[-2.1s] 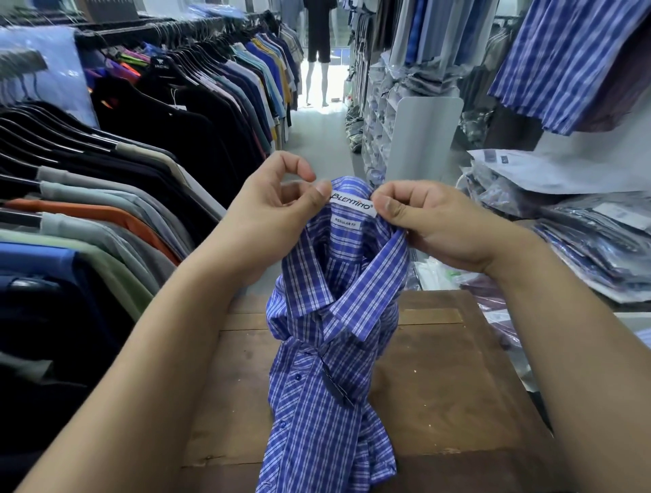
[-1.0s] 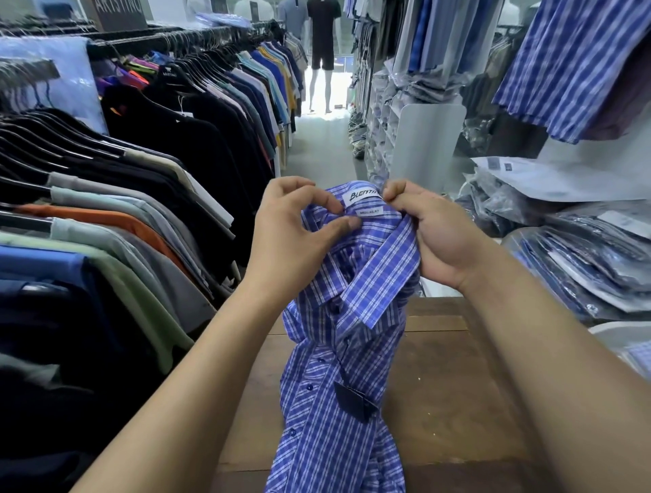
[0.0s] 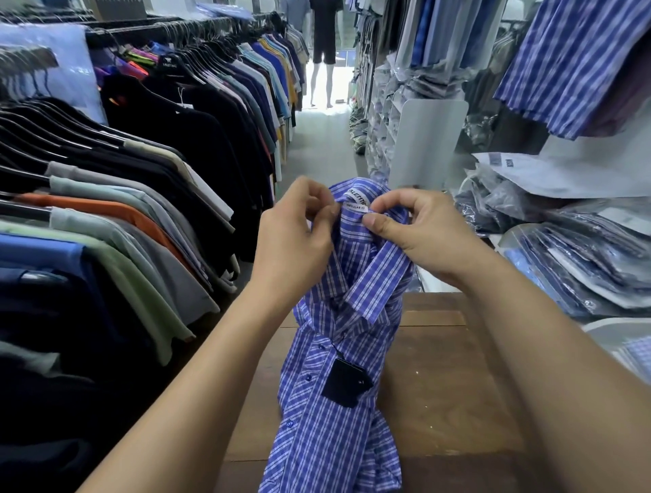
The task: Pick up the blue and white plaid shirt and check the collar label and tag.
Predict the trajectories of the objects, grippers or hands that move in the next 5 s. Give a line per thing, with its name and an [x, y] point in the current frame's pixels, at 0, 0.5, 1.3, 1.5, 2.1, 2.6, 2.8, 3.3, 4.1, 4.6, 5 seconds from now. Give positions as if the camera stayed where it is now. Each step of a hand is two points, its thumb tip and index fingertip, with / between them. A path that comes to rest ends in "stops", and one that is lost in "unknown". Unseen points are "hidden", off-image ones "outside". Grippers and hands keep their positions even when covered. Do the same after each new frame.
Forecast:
left hand: [333, 204]/[329, 205] [345, 202]/[339, 212] [347, 197]/[339, 188] [341, 193]/[329, 187] [335, 199]/[344, 206] [358, 208]/[335, 200] [356, 208]/[331, 201] [347, 211]/[319, 202] [349, 202]/[318, 196] [348, 203]/[333, 198] [345, 207]/[333, 208]
right hand: [360, 216]/[367, 216] [366, 216]/[365, 205] [362, 207]/[362, 208] [361, 207]/[361, 209] [363, 212]/[361, 212] [371, 214]/[370, 215] [371, 215]/[368, 216] [376, 221]/[369, 218] [380, 208]/[372, 204] [376, 211]/[369, 208] [377, 200]/[371, 198]

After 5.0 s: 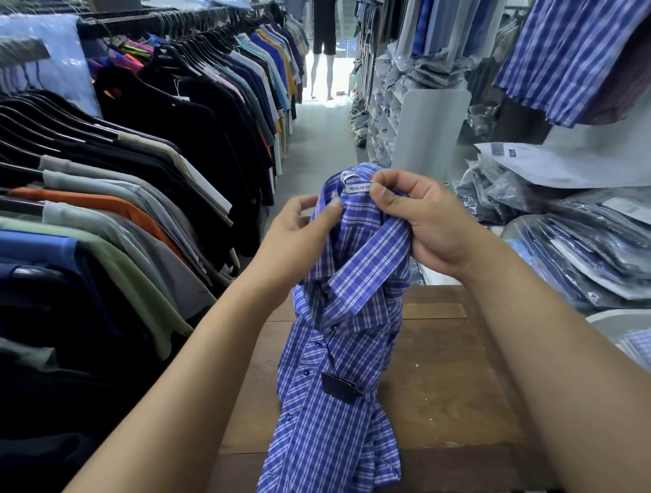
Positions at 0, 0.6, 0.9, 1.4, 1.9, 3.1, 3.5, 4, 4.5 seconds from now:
blue and white plaid shirt: [341, 330] [347, 320] [346, 319] [345, 316] [349, 322] [371, 341] [357, 360] [343, 407] [335, 403]
black hang tags: [341, 388] [318, 359] [326, 356] [327, 354] [329, 354] [336, 363] [329, 353] [321, 329] [322, 323]
left hand: [340, 198]/[329, 200] [353, 205]/[337, 169] [342, 208]/[332, 211] [337, 186]/[311, 197] [339, 191]/[316, 202] [354, 310]/[351, 314] [322, 283]/[328, 302] [336, 253]/[360, 270] [311, 257]/[337, 276]
right hand: [373, 190]/[367, 188] [395, 198]/[414, 175] [408, 187]/[401, 178] [391, 182]/[380, 210] [369, 216]/[363, 232] [409, 216]/[406, 212] [402, 248]/[410, 255] [327, 306]/[350, 309] [319, 325]/[336, 306]

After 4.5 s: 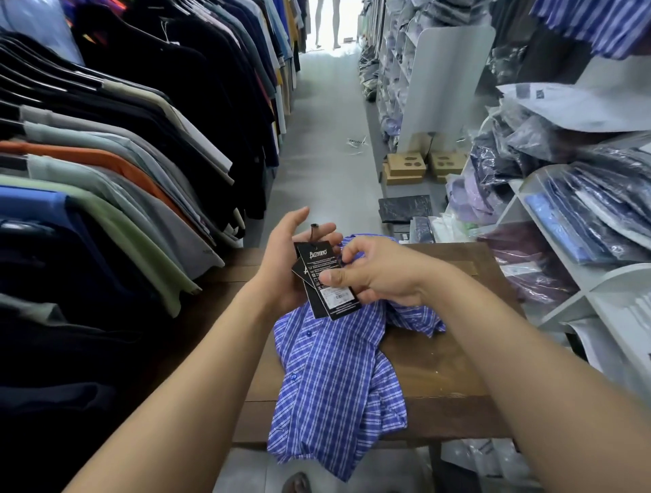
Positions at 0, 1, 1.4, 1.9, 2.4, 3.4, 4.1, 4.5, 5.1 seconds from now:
black hang tags: [325, 278] [334, 279] [327, 268] [319, 241] [319, 238] [328, 231] [324, 241] stops
left hand: [313, 210]/[341, 231] [316, 266]/[331, 263] [323, 272]/[321, 252] [317, 263]/[320, 238] [316, 263]/[323, 235] [328, 258]/[331, 224] [324, 269]/[322, 233] stops
right hand: [321, 280]/[339, 261] [336, 282]/[326, 267] [334, 260]/[335, 258] [335, 264]/[330, 250] [346, 262]/[326, 247] [354, 255]/[344, 241] [349, 270]/[339, 259] [344, 268]/[342, 259] [346, 270]/[348, 260]

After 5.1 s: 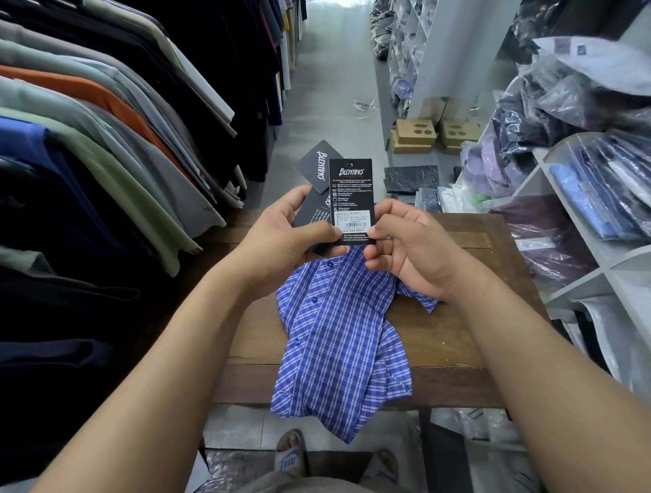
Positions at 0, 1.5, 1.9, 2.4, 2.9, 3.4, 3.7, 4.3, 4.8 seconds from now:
black hang tags: [341, 199] [362, 230] [367, 259] [345, 312] [317, 287] [312, 268] [280, 272] [291, 269] hidden
left hand: [338, 232]/[339, 194] [349, 204]/[370, 201] [379, 196]/[393, 234] [352, 239]/[356, 250] [337, 227]/[346, 236] [326, 220]/[326, 231] [314, 214]/[313, 223] [313, 220]/[312, 231] [375, 212]/[372, 229]
right hand: [364, 231]/[368, 220] [349, 200]/[350, 197] [359, 210]/[350, 225] [317, 278]/[316, 278] [342, 231]/[338, 222] [335, 226]/[344, 242] [352, 216]/[356, 227] [352, 224]/[358, 226] [355, 238]/[358, 234]

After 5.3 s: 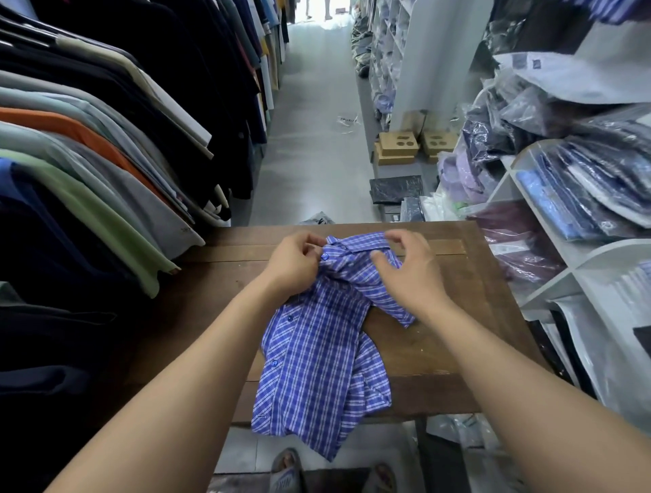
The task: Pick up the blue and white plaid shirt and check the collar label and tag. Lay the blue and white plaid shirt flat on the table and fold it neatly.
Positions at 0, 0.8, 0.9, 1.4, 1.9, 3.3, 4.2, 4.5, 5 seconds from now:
blue and white plaid shirt: [325, 335] [328, 333] [328, 333] [322, 356] [309, 435] [312, 447] [339, 378] [353, 343] [357, 327]
left hand: [317, 245]/[325, 246] [328, 250]/[331, 257] [298, 256]/[312, 255] [299, 276]/[329, 290] [304, 300]/[284, 325] [270, 347]/[269, 357] [249, 316]/[247, 303] [266, 269]/[260, 262] [293, 333]/[285, 296]
right hand: [375, 250]/[385, 231] [314, 290]/[292, 249] [319, 278]/[303, 257] [361, 313]/[363, 313] outside/[331, 462] [368, 385]/[359, 388] [445, 352]/[450, 347] [432, 271]/[434, 269] [403, 310]/[408, 276]

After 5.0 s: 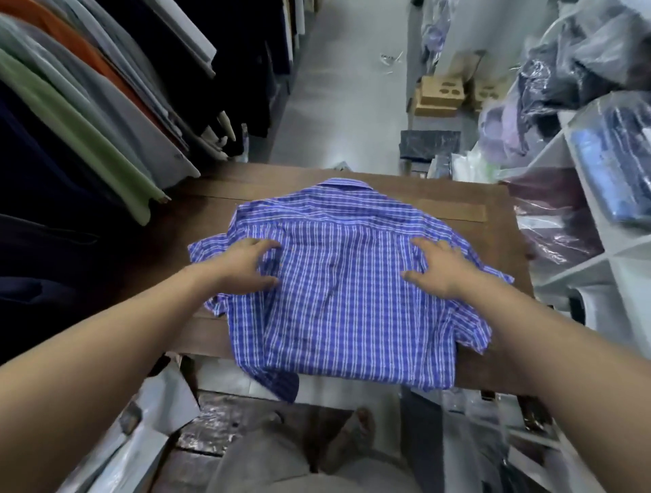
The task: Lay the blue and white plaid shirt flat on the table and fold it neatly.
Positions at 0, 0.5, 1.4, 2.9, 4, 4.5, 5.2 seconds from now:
blue and white plaid shirt: [348, 285] [334, 283] [328, 297] [334, 287] [321, 286] [333, 287] [321, 280]
left hand: [279, 280]/[278, 242] [260, 306]/[256, 232] [230, 326]/[198, 289] [323, 315]/[290, 281] [425, 316]/[418, 272] [327, 253]/[321, 239] [195, 298]/[174, 270]
right hand: [401, 274]/[414, 239] [404, 312]/[422, 254] [362, 371]/[394, 287] [366, 336]/[389, 301] [451, 337]/[495, 328] [348, 286]/[358, 259] [217, 284]/[234, 249]

